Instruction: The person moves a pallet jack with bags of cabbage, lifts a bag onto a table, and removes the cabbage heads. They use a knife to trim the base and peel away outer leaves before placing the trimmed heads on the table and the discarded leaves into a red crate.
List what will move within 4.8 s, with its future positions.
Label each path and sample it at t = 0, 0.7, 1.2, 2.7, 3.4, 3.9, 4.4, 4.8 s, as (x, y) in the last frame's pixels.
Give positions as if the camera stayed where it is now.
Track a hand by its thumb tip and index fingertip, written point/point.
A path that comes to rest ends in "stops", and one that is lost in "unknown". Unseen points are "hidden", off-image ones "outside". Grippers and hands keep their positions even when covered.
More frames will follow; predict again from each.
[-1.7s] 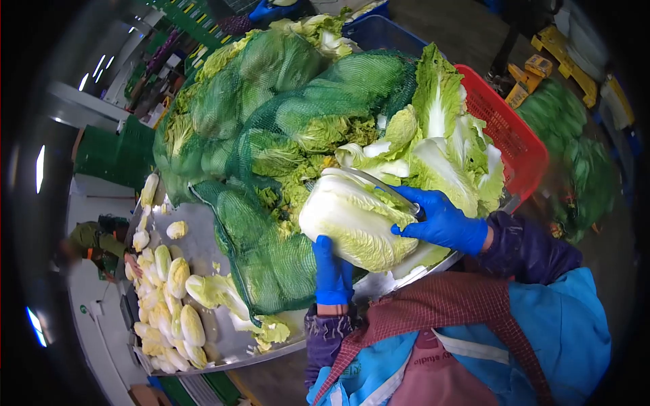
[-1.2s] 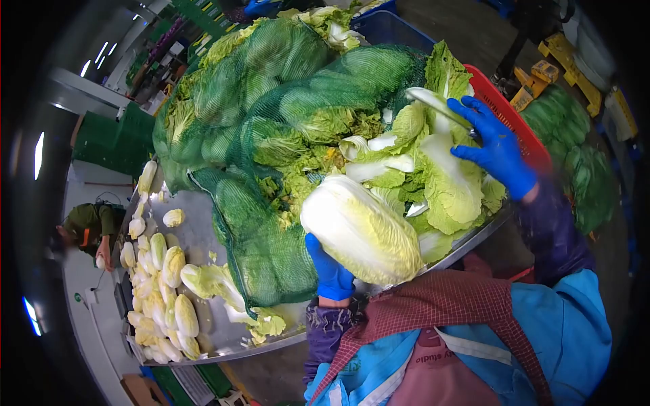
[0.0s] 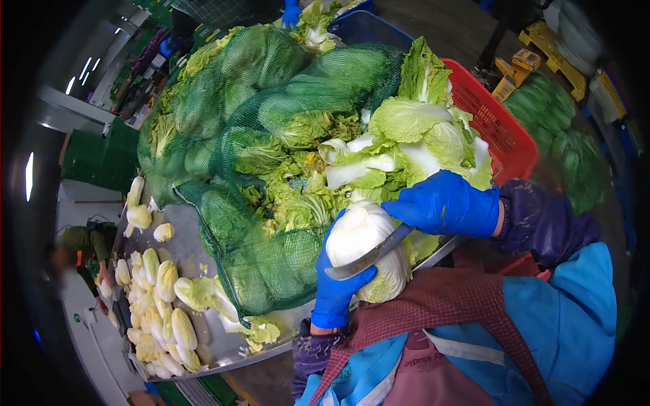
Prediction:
curved knife: (374, 255) (424, 190) (392, 215) (360, 166) (397, 135) (358, 192) (320, 235) (310, 244)
napa cabbage head: (368, 249) (367, 248) (361, 231) (325, 235) (355, 246) (317, 210) (241, 250) (188, 273)
left hand: (373, 268)/(343, 226) (389, 269)/(344, 214) (390, 247)/(333, 212) (273, 242)/(316, 200) (322, 236)/(352, 216) (317, 245)/(309, 212) (233, 277)/(246, 248) (171, 293)/(181, 268)
right hand: (413, 218)/(392, 210) (413, 207)/(405, 185) (397, 241)/(398, 216) (383, 211)/(371, 175) (418, 162)/(415, 146) (368, 256)/(353, 192) (332, 286)/(310, 236) (327, 279)/(330, 274)

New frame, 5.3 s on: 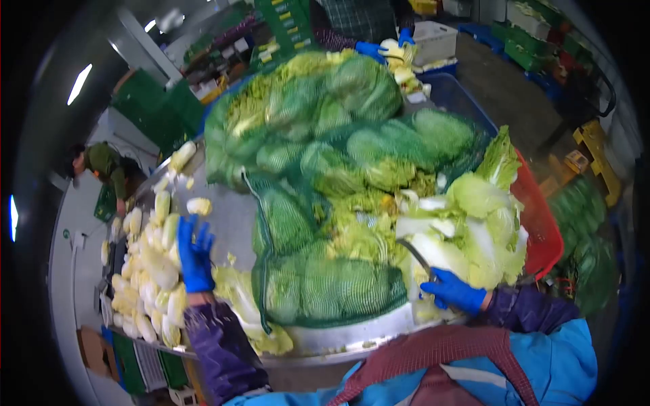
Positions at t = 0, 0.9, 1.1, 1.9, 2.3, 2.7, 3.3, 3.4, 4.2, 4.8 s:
curved knife: (420, 261) (536, 197) (526, 200) (456, 218) (476, 196) (484, 142) (498, 198) (499, 204) (503, 236) (500, 236)
napa cabbage head: (386, 167) (386, 167) (393, 173) (390, 171) (390, 166) (446, 215) (470, 243) (472, 242) (477, 243) (480, 248)
pile of loose cabbage leaves: (469, 228) (513, 194) (515, 204) stops
cabbage base with outer leaves: hidden hidden hidden hidden hidden hidden (520, 185) (524, 189) (509, 209) (509, 209)
left hand: (187, 230)/(185, 219) (398, 232)/(389, 205) (403, 199)/(403, 171) (365, 158)/(368, 145) (375, 135)/(380, 114) (505, 193)/(502, 168) (482, 265)/(478, 216) (480, 262)/(479, 212) (480, 263)/(482, 212) (485, 270)/(493, 223)
right hand: (425, 286)/(428, 285) (528, 203)/(533, 192) (501, 210)/(501, 197) (456, 238)/(452, 233) (471, 223)/(467, 213) (488, 232)/(506, 157) (526, 201)/(530, 192) (530, 203)/(531, 200) (507, 250)/(504, 248) (500, 256)/(499, 250)

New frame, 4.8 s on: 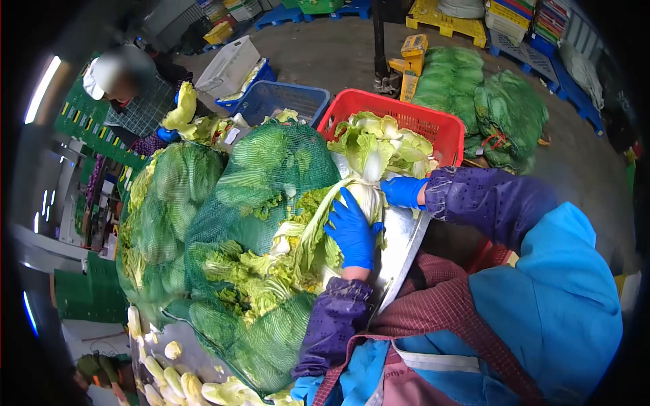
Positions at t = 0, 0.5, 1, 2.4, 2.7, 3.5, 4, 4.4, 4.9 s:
curved knife: (374, 184) hidden hidden (307, 289) (333, 307) (295, 261) (312, 238) (291, 249) (318, 243)
napa cabbage head: (363, 211) (347, 213) (304, 247) (322, 299) (344, 310) (319, 293) (299, 305) (308, 292) (280, 304)
left hand: (379, 227)/(343, 191) (352, 216)/(319, 200) (312, 262)/(272, 249) (320, 317)/(297, 285) (343, 334)/(324, 288) (309, 300)/(282, 287) (247, 329)/(261, 285) (280, 303)/(279, 284) (232, 327)/(249, 286)
right hand: (389, 199)/(386, 193) (392, 189)/(389, 184) (328, 223)/(317, 191) (337, 267)/(320, 267) (348, 265)/(332, 268) (322, 287)/(311, 263) (318, 258)/(299, 233) (312, 280)/(303, 264) (320, 265)/(307, 243)

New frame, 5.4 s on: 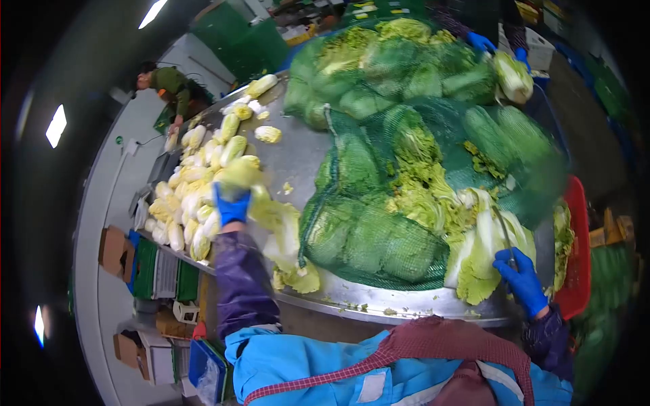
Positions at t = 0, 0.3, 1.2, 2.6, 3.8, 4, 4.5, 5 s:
curved knife: (506, 239) (475, 255) (444, 196) (512, 244) hidden hidden (535, 207) (511, 215)
napa cabbage head: (239, 178) (229, 193) stops
napa cabbage head: (418, 206) (418, 206) (413, 233) (482, 256) (447, 240) (449, 228) (478, 239) (477, 230)
cabbage base with outer leaves: hidden hidden hidden hidden (495, 260) (513, 253) (559, 238) (559, 238)
left hand: (222, 179)/(235, 172) (319, 162)/(317, 141) (402, 287)/(399, 284) (480, 276)/(490, 220) (446, 239)/(444, 231) (437, 229)/(447, 226) (460, 227)/(455, 209) (492, 259)/(461, 205)
right hand: (498, 265)/(499, 260) (470, 280)/(468, 275) (438, 215)/(440, 203) (514, 270)/(515, 258) (517, 265)/(516, 260) (535, 262)/(538, 255) (514, 250)/(514, 222) (493, 260)/(511, 230)

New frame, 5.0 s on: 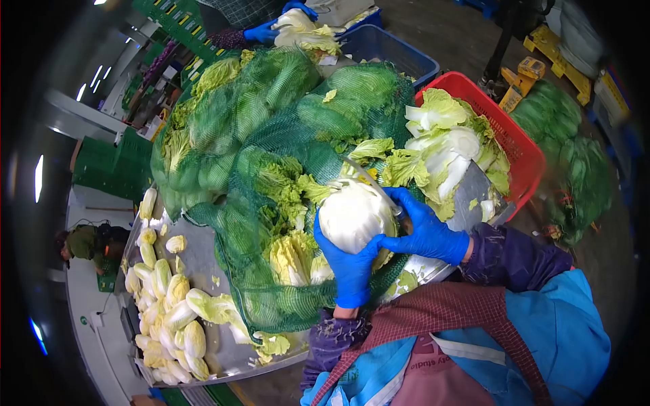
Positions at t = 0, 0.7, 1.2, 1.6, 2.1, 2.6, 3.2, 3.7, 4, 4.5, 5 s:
curved knife: (373, 185) (382, 208) (359, 233) (380, 265) (378, 238) (392, 166) (351, 215) (369, 177) (371, 187) (383, 199) (362, 189)
napa cabbage head: (355, 218) (341, 226) (348, 250) (381, 278) (359, 254) (347, 257) (347, 259) (351, 266) (352, 240) (346, 246) (353, 245)
left hand: (384, 236)/(322, 212) (364, 238)/(298, 224) (357, 268)/(317, 233) (388, 303)/(352, 247) (385, 276)/(329, 241) (335, 272)/(320, 243) (319, 262)/(332, 238) (301, 263)/(331, 233) (303, 249)/(319, 227) (326, 262)/(331, 242) (373, 263)/(319, 229)
right hand: (384, 239)/(383, 196) (373, 237)/(367, 196) (401, 225)/(389, 215) (419, 225)/(407, 217) (393, 262)/(383, 225) (411, 201)/(406, 198) (373, 246)/(365, 217) (385, 210)/(379, 180) (376, 243)/(367, 212) (379, 230)/(371, 184) (388, 229)/(374, 203)

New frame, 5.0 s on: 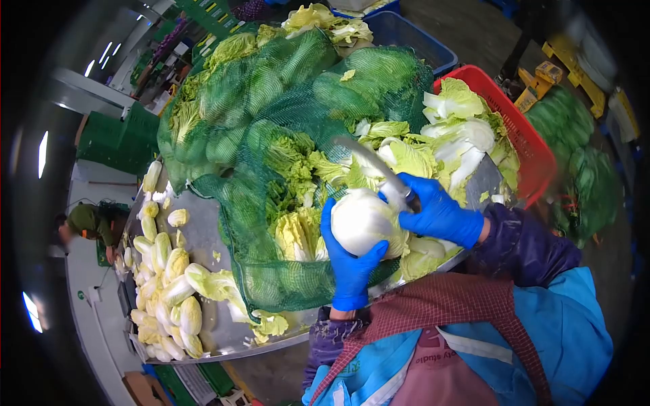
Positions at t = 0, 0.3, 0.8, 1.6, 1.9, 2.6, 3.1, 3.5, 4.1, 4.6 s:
curved knife: (379, 166) (386, 162) (372, 202) (383, 182) (384, 185) (370, 200) (393, 164) (374, 184) (372, 190) (384, 162)
napa cabbage head: (366, 223) (356, 238) (358, 234) (365, 238) (378, 226) (365, 229) (371, 258) (368, 238) (370, 229) (361, 242)
left hand: (385, 243)/(331, 204) (319, 242)/(342, 206) (369, 245)/(330, 208) (390, 252)/(332, 208) (357, 236)/(341, 202) (380, 243)/(336, 205) (349, 268)/(359, 232) (369, 243)/(335, 211) (396, 246)/(337, 207) (335, 250)/(345, 226)
right hand: (403, 210)/(390, 182) (403, 199)/(397, 160) (408, 214)/(392, 201) (402, 219)/(392, 187) (391, 236)/(381, 193) (394, 235)/(372, 182) (417, 194)/(391, 158) (387, 232)/(378, 194) (398, 223)/(389, 198) (399, 200)/(390, 165)

